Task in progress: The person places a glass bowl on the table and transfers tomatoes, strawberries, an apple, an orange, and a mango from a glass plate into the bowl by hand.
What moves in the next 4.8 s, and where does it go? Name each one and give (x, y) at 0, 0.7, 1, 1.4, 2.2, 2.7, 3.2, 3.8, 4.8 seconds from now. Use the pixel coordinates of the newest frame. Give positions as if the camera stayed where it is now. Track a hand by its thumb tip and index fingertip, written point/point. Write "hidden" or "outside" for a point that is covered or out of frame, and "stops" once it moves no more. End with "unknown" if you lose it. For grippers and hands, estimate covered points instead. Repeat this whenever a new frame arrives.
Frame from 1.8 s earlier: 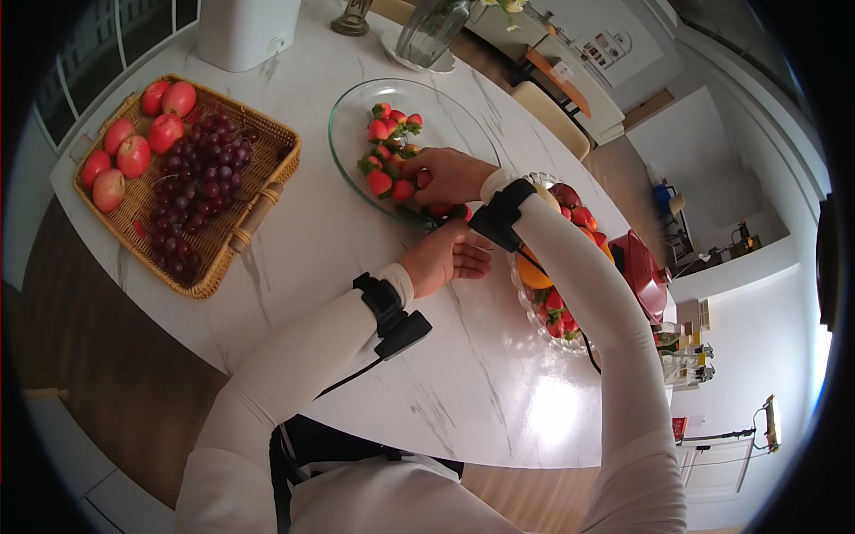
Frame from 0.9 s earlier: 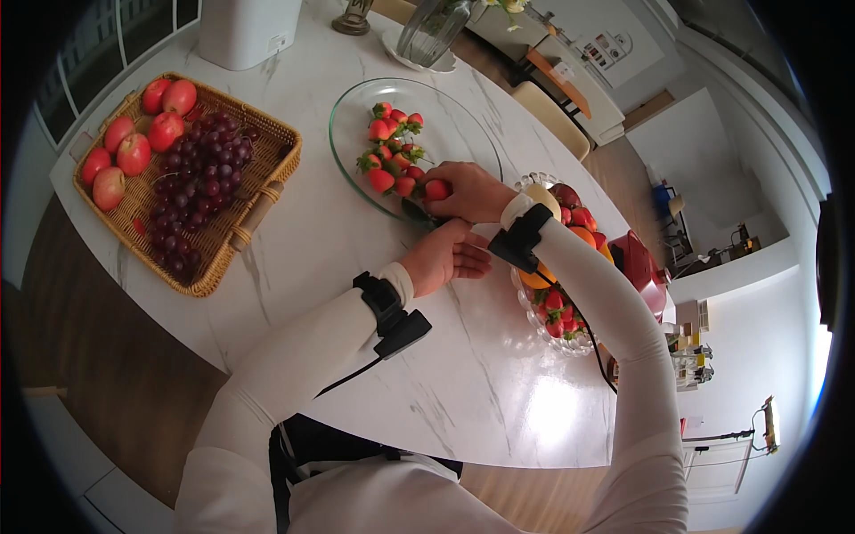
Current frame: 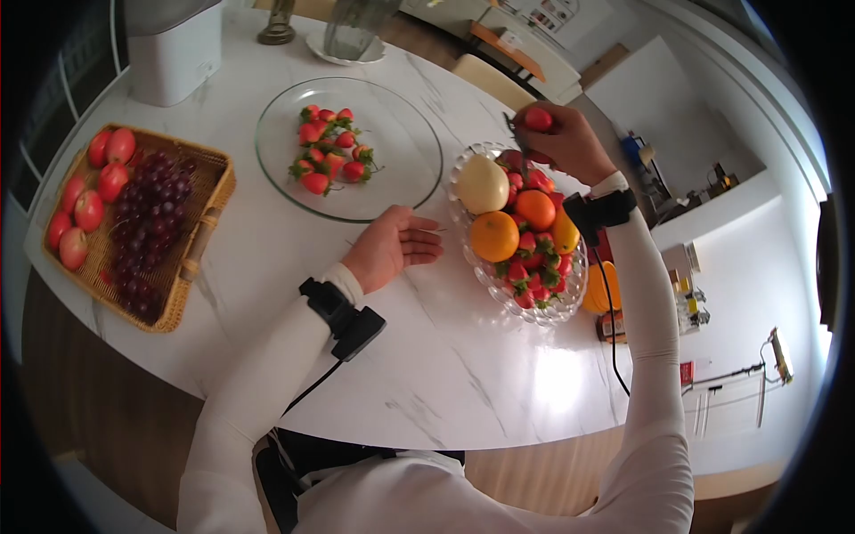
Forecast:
handful of strawberries: (536, 121) (600, 214) (591, 229) (601, 224) (541, 216) (525, 224) stops
handful of strawberries: (323, 128) (323, 128) (323, 128) (323, 128) (323, 128) (323, 128) (317, 127) (327, 153) (334, 191)
left hand: (408, 206)/(437, 229) (410, 206)/(437, 227) (410, 206)/(436, 227) (409, 207)/(435, 227) (407, 205)/(436, 227) (405, 206)/(434, 227) (405, 205)/(431, 227) (407, 204)/(434, 228) (401, 203)/(425, 209)
right hand: (520, 134)/(520, 126) (588, 219)/(587, 212) (584, 227)/(584, 218) (594, 220)/(592, 204) (528, 223)/(527, 182) (423, 152)/(421, 113) (300, 156)/(299, 121) (315, 165)/(313, 157) (314, 203)/(314, 190)

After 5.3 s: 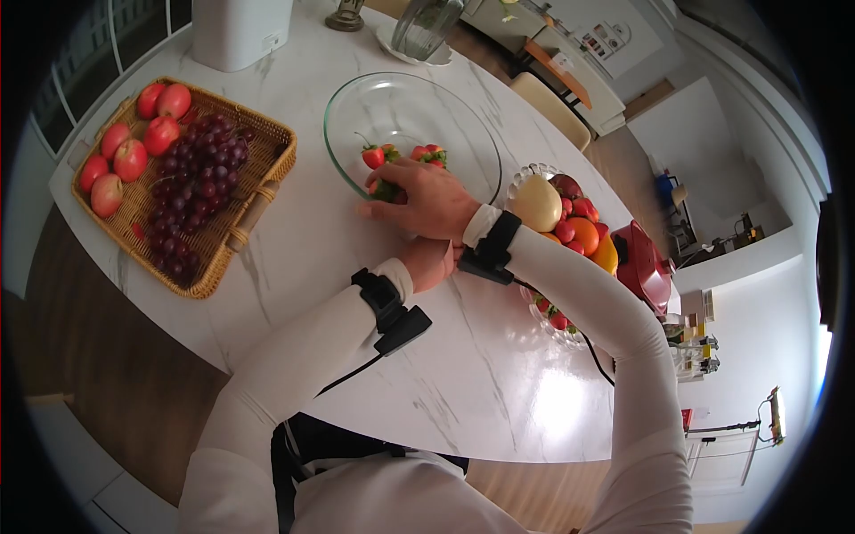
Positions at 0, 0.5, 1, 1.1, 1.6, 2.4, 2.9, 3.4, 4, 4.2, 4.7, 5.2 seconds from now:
handful of strawberries: (389, 190) (395, 175) (527, 101) (580, 124) (611, 219) (597, 215) stops
small bunch of strawberries: (429, 156) (429, 156) (429, 156) (429, 156) (429, 156) (429, 156) (429, 156) (437, 196) (432, 192) (428, 187) (422, 166) (588, 155)
strawberry: hidden hidden hidden hidden hidden hidden hidden hidden hidden hidden (430, 200) (420, 170)
left hand: (458, 211)/(476, 219) (465, 211)/(485, 220) (467, 215)/(488, 238) (467, 216)/(489, 238) (467, 212)/(489, 239) (466, 213)/(488, 238) (464, 213)/(487, 237) (464, 216)/(488, 241) (475, 226)/(490, 237) stops
right hand: (370, 211)/(379, 190) (373, 208)/(380, 180) (493, 117)/(504, 107) (547, 137)/(555, 124) (597, 229)/(606, 210) (612, 213)/(615, 191) (388, 156)/(383, 135) (422, 183)/(430, 179) (424, 204)/(425, 191) (423, 201)/(417, 185) (421, 180)/(408, 165) (576, 166)/(574, 144)

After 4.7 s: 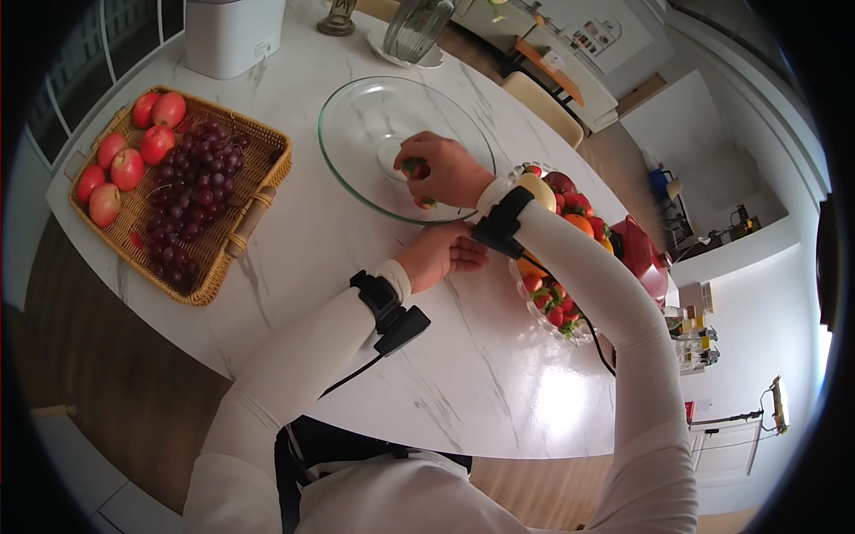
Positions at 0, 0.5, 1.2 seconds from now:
small bunch of strawberries: (415, 168) (584, 153) (621, 262)
strawberry: (425, 202) (414, 172) (414, 172)
right hand: (416, 182)/(402, 167) (568, 164)/(565, 142) (619, 247)/(619, 244)

